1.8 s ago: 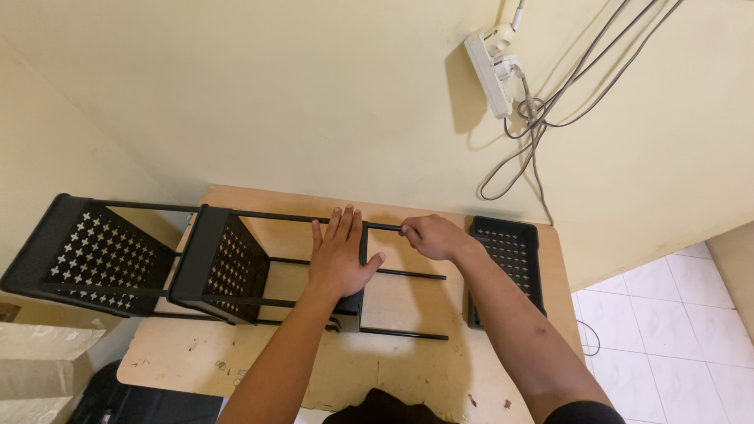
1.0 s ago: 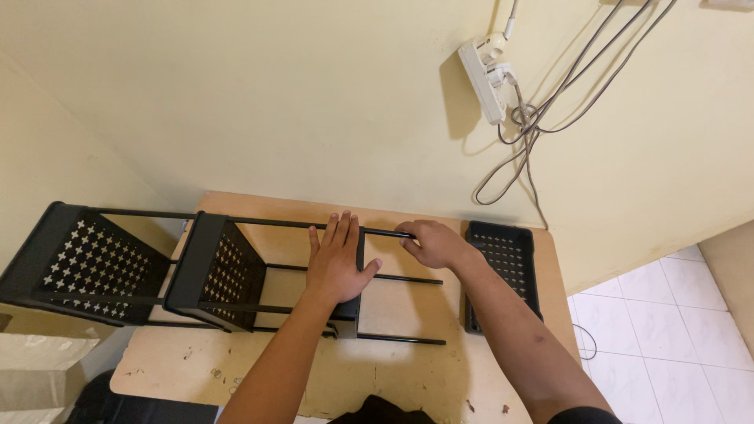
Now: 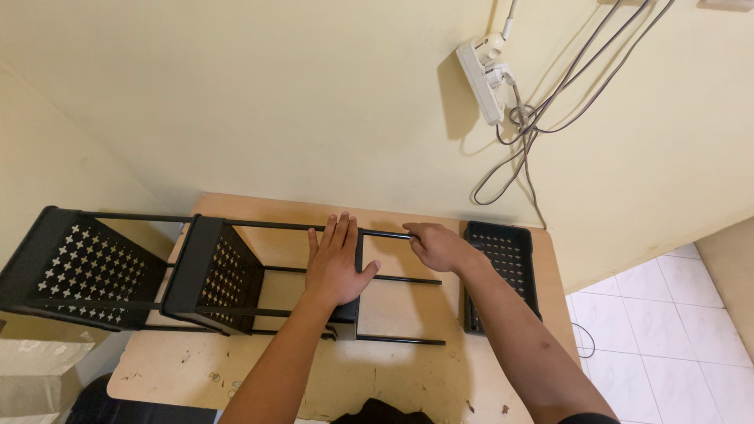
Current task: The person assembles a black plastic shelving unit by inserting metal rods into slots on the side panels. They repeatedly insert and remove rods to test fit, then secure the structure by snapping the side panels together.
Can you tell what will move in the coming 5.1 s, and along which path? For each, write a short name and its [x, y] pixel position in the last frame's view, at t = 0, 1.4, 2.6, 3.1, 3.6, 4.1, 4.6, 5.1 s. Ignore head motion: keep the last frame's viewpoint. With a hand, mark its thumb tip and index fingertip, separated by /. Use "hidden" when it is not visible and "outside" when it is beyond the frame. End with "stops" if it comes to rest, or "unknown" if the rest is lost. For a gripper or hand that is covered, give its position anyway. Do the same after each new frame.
black metal rod: [405, 236] [406, 236] [407, 232] [412, 238] [413, 239] [441, 258] [483, 291] [474, 297]
right hand: [411, 237]/[405, 225] [416, 239]/[410, 231] [412, 241]/[412, 230] [420, 242]/[418, 236] [420, 247]/[420, 237] [453, 281]/[446, 262] [485, 311]/[491, 301] [479, 311]/[484, 304]

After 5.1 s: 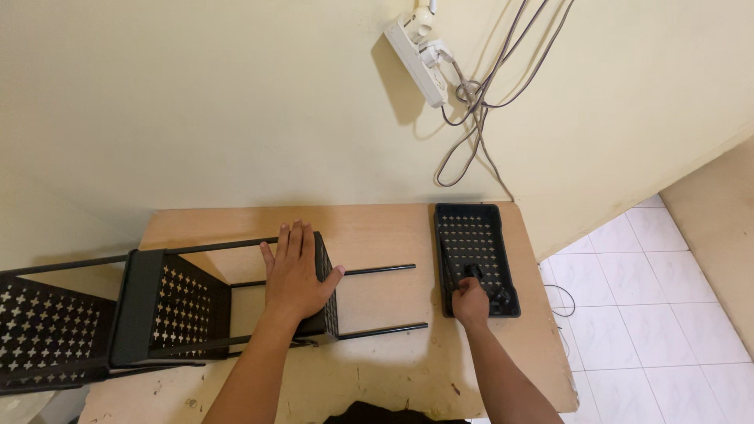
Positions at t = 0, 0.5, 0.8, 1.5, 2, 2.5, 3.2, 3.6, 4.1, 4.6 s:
black plastic shelving unit: [171, 307] [171, 307] [171, 307] [171, 307] [171, 307] [171, 307] [171, 307] [167, 300] [156, 302] [167, 289]
black metal rod: [451, 278] [450, 289] stops
black metal rod: [376, 270] [376, 270] [376, 270] [376, 270] [376, 270] [376, 270] [376, 270] [371, 264] [363, 307] [374, 314]
left hand: [340, 269]/[303, 224] [340, 268]/[303, 226] [335, 258]/[306, 229] [154, 379]/[144, 377] [149, 373]/[146, 350] [208, 391]/[185, 381] [159, 361]/[180, 342] [176, 344]/[205, 334] [157, 320]/[181, 305] [156, 282]/[177, 271]
right hand: [458, 291]/[463, 283] [458, 292]/[462, 283] [419, 298]/[419, 288] [389, 340]/[390, 332] [389, 351]/[388, 343] [405, 370]/[399, 365] [333, 351]/[354, 323] [312, 332]/[337, 309] [302, 331]/[328, 323] [301, 307]/[333, 306]

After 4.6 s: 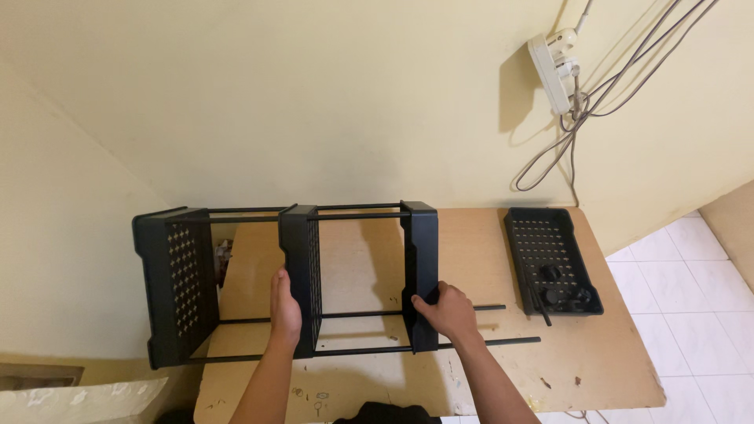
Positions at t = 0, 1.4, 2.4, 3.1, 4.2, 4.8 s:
black plastic shelving unit: [300, 280] [309, 277] [305, 279] [301, 283] [282, 272] [291, 256]
black metal rod: [481, 307] [490, 335] [473, 335] [495, 336] [506, 320] [509, 301]
left hand: [279, 274]/[286, 265] [288, 283]/[285, 275] [264, 340]/[274, 331] [245, 334]/[276, 306] [230, 235]/[253, 230] [267, 223]/[272, 231]
right hand: [414, 300]/[438, 300] [445, 340]/[441, 347] [416, 354]/[434, 325] [429, 342]/[444, 308] [434, 286]/[437, 258] [437, 274]/[439, 235]

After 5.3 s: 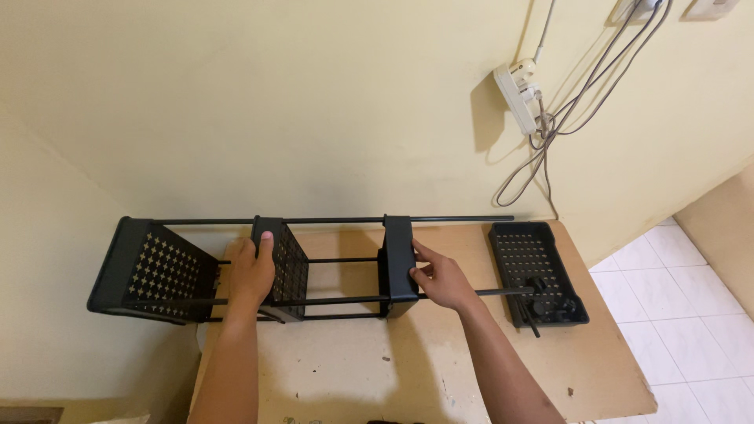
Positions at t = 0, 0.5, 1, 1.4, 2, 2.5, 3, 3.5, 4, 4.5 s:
black metal rod: [482, 292] [482, 286] [469, 286] [471, 277] stops
left hand: [268, 232]/[251, 238] [288, 243]/[251, 238] [334, 257]/[309, 230] [416, 260]/[411, 233] [414, 258]/[406, 231] [413, 258]/[401, 230] stops
right hand: [414, 271]/[415, 237] [416, 275]/[413, 249] [446, 287]/[441, 277] [449, 279]/[450, 279] [458, 278]/[463, 284] [459, 282]/[462, 279] [468, 279]/[468, 283] [467, 281]/[464, 276] [471, 278]/[470, 279] [471, 281]/[465, 276]

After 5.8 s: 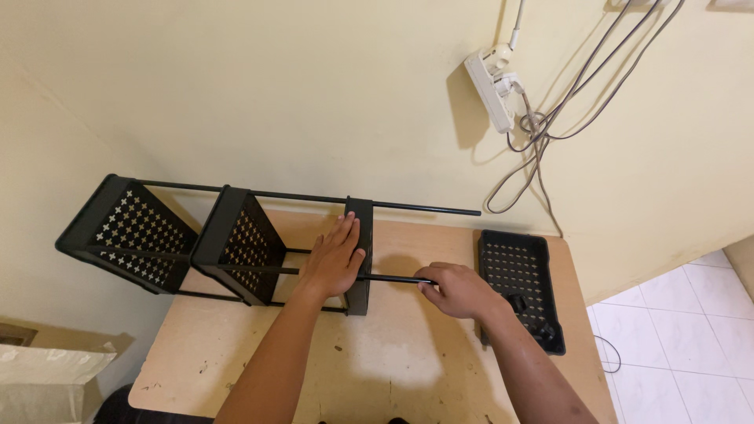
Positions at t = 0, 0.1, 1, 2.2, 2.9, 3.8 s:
right hand: [422, 286]/[420, 281] [422, 280]/[415, 274] [422, 277]/[415, 266] [420, 284]/[423, 288] [419, 285]/[418, 281] [419, 285]/[420, 280]

